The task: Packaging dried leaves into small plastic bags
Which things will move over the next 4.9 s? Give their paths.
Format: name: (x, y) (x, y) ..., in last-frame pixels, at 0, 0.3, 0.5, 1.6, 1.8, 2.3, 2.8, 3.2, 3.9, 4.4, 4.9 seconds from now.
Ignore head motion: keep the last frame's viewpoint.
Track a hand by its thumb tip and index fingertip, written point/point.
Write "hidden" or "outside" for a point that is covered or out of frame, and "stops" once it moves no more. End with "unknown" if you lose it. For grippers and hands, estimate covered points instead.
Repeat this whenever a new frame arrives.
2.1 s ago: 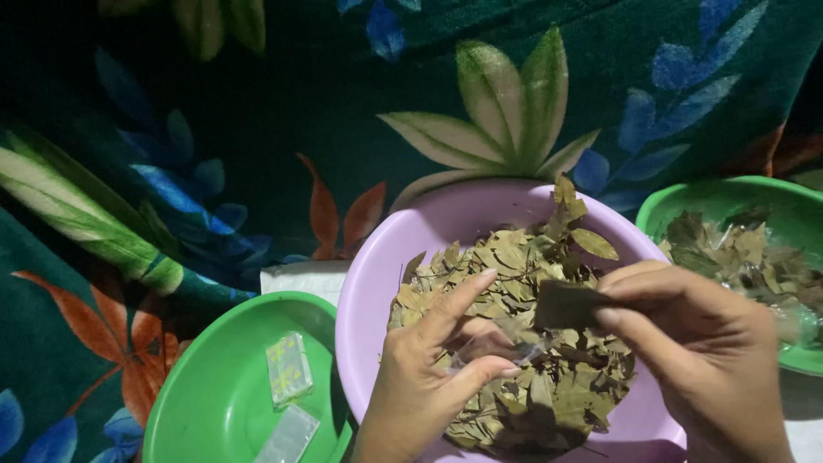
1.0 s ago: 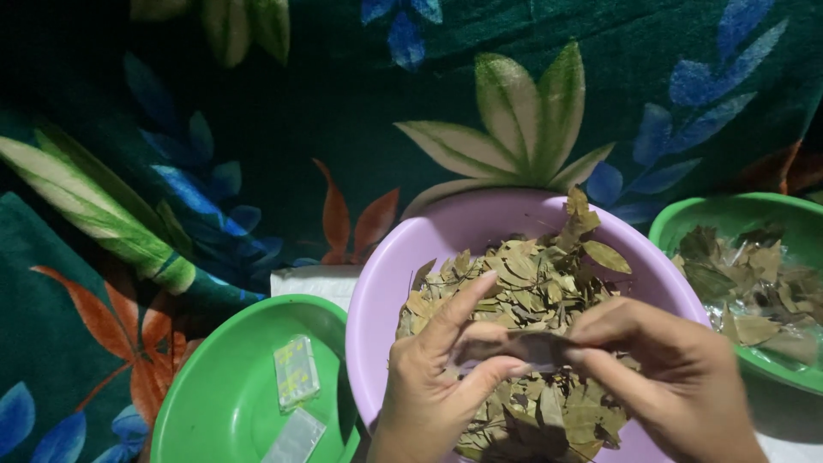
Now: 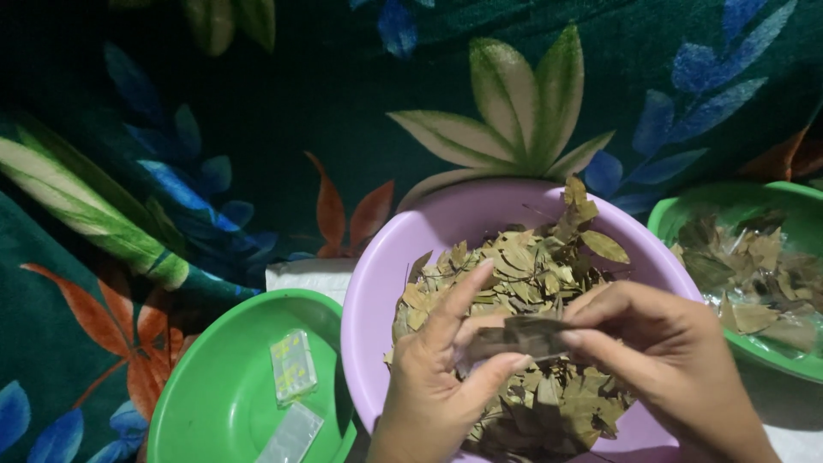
small clear plastic bag: (499, 343) (499, 348) (502, 345) (429, 339) (357, 349) (340, 373) (350, 375) (367, 377) (444, 332) (465, 365) (458, 343)
olive dried leaf: hidden hidden hidden hidden hidden hidden hidden hidden (501, 261) (535, 323) (560, 262)
left hand: (523, 364)/(485, 265) (529, 362)/(481, 258) (523, 361)/(487, 256) (434, 334)/(445, 274) (369, 334)/(392, 289) (374, 352)/(384, 308) (388, 367)/(386, 317) (409, 371)/(402, 319) (480, 326)/(494, 320) (522, 362)/(531, 377) (506, 367)/(479, 286)
right hand: (565, 340)/(570, 336) (561, 351)/(538, 338) (569, 335)/(558, 333) (637, 334)/(618, 295) (602, 338)/(571, 310) (476, 312)/(463, 319) (491, 330)/(487, 336) (425, 327)/(429, 320) (496, 287)/(492, 275) (534, 316)/(527, 312) (572, 267)/(577, 273)

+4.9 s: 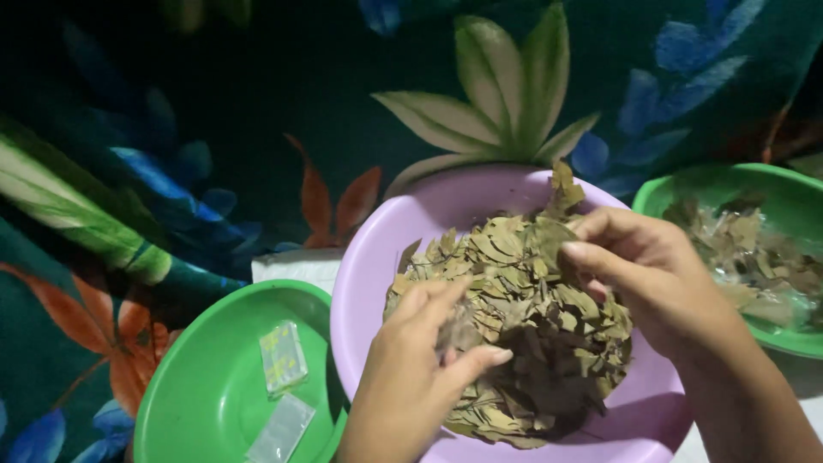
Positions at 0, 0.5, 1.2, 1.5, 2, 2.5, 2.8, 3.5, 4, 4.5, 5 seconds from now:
small clear plastic bag: (455, 332) (452, 332) (457, 346) (459, 339) (478, 348) (504, 367) (506, 373) (488, 343) (413, 339) (367, 348) (368, 357)
olive dried leaf: (556, 247) (515, 330) (524, 348) (527, 332) (561, 305) (538, 346) hidden hidden hidden hidden hidden
left hand: (504, 354)/(475, 274) (509, 326)/(505, 323) (511, 347)/(527, 338) (512, 336)/(514, 318) (542, 370)/(521, 327) (546, 396)/(555, 348) (551, 407)/(562, 360) (493, 376)/(531, 309) (427, 327)/(450, 268) (395, 326)/(420, 308) (403, 339)/(421, 310)
right hand: (567, 253)/(573, 258) (542, 356)/(528, 338) (541, 361)/(531, 351) (541, 351)/(534, 305) (587, 315)/(576, 286) (575, 356)/(563, 342) (551, 386)/(530, 371) (529, 358)/(513, 296) (594, 297)/(562, 269) (483, 325)/(474, 294) (526, 262)/(529, 249)

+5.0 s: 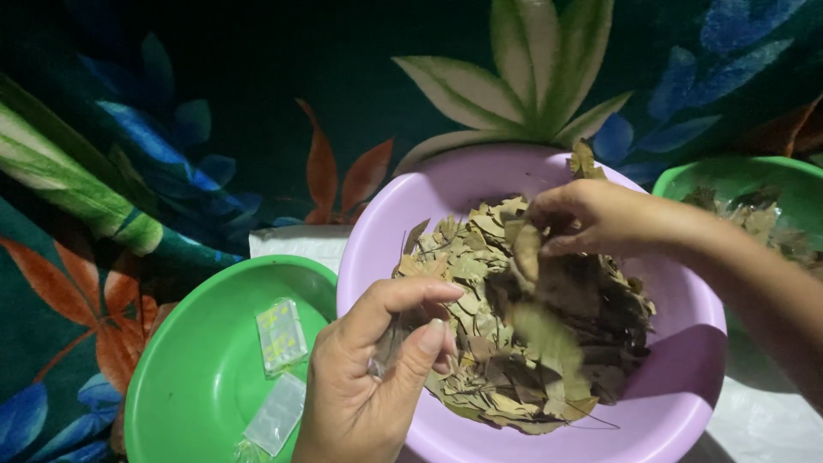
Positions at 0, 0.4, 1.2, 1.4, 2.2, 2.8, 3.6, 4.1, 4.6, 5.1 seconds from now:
small clear plastic bag: (396, 345) (401, 339) (430, 311) (470, 332) (493, 308) (498, 330) (536, 357) (539, 358) (537, 363) (542, 328)
long green dried leaf: hidden hidden (537, 323) (541, 305) (533, 320) (547, 320) (564, 336) (555, 346) (558, 326) (561, 307)
left hand: (436, 326)/(454, 295) (445, 327)/(454, 299) (490, 321)/(475, 277) (531, 334)/(531, 309) (525, 295)/(548, 263) (554, 323)/(551, 318) (603, 424)/(574, 256) (606, 417)/(581, 259) (604, 427)/(580, 270) (552, 358)/(549, 328)
right hand: (543, 248)/(546, 236) (517, 286)/(511, 294) (528, 293)/(534, 287) (563, 304)/(570, 276) (541, 344)/(542, 296) (576, 328)/(562, 309) (603, 346)/(592, 325) (594, 355)/(582, 340) (567, 386)/(558, 379) (607, 315)/(600, 309)

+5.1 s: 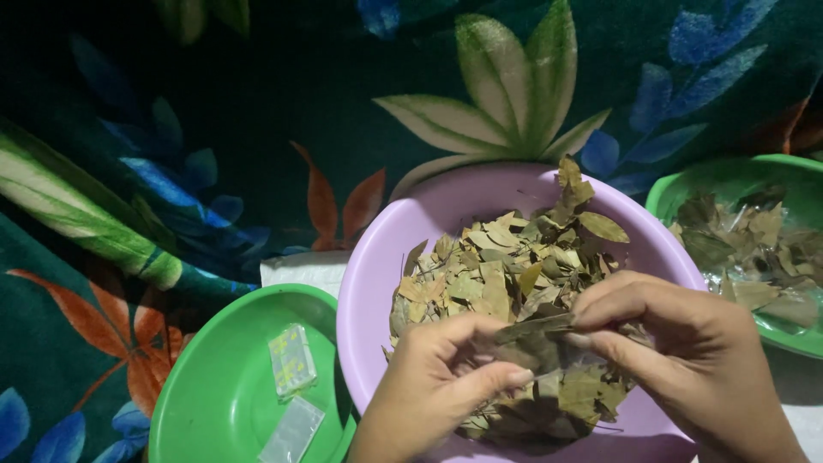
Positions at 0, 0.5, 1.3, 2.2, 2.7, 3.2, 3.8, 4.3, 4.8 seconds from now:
small clear plastic bag: (521, 350) (517, 346) (534, 354) (516, 339) (548, 347) (546, 356) (534, 369) (533, 374) outside
left hand: (530, 379)/(529, 349) (538, 363)/(542, 339) (530, 359)/(553, 345) (493, 341)/(544, 298) (520, 347)/(525, 336) (530, 347)/(529, 346) (556, 378)/(521, 382) (553, 381)/(548, 375) (375, 439)/(391, 344)
right hand: (582, 335)/(575, 330) (559, 352)/(539, 327) (584, 347)/(548, 314) (530, 357)/(516, 358) (537, 392)/(520, 330) (518, 383)/(548, 375) (550, 358)/(563, 360) (566, 365)/(557, 364) outside

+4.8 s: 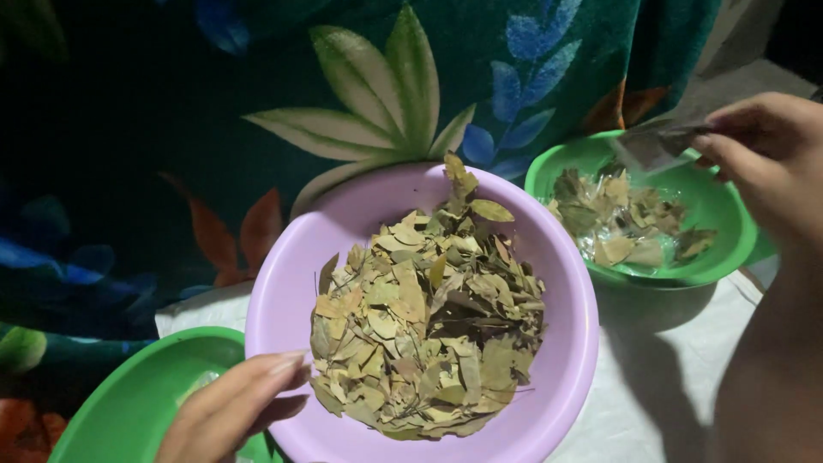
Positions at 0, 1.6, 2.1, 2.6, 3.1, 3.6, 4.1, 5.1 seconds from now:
broad brownish dried leaf: hidden hidden hidden (399, 300) (426, 335) (424, 336) (389, 322) (419, 339)
left hand: outside/(303, 368) (69, 455)/(32, 409) (360, 310)/(374, 313) (386, 305)/(371, 306) (400, 319)/(398, 329) (407, 339)/(422, 351) (376, 329)/(379, 270) (432, 353)/(420, 332)

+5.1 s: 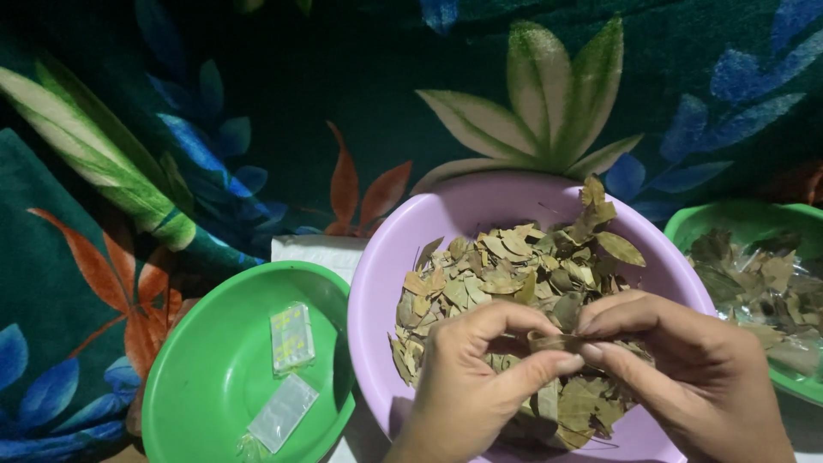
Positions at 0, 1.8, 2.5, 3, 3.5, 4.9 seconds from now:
broad brownish dried leaf: (556, 343) hidden hidden (578, 334) (530, 351) (596, 352)
small clear plastic bag: hidden (308, 386) (491, 385) (552, 320) (548, 303) (552, 321)
stack of small plastic bags: (283, 413) (309, 396) (295, 401) stops
left hand: (576, 361)/(567, 337) (306, 351)/(313, 353) (482, 380)/(478, 375) (528, 325)/(523, 324) (531, 311)/(545, 288) (528, 323)/(506, 317)

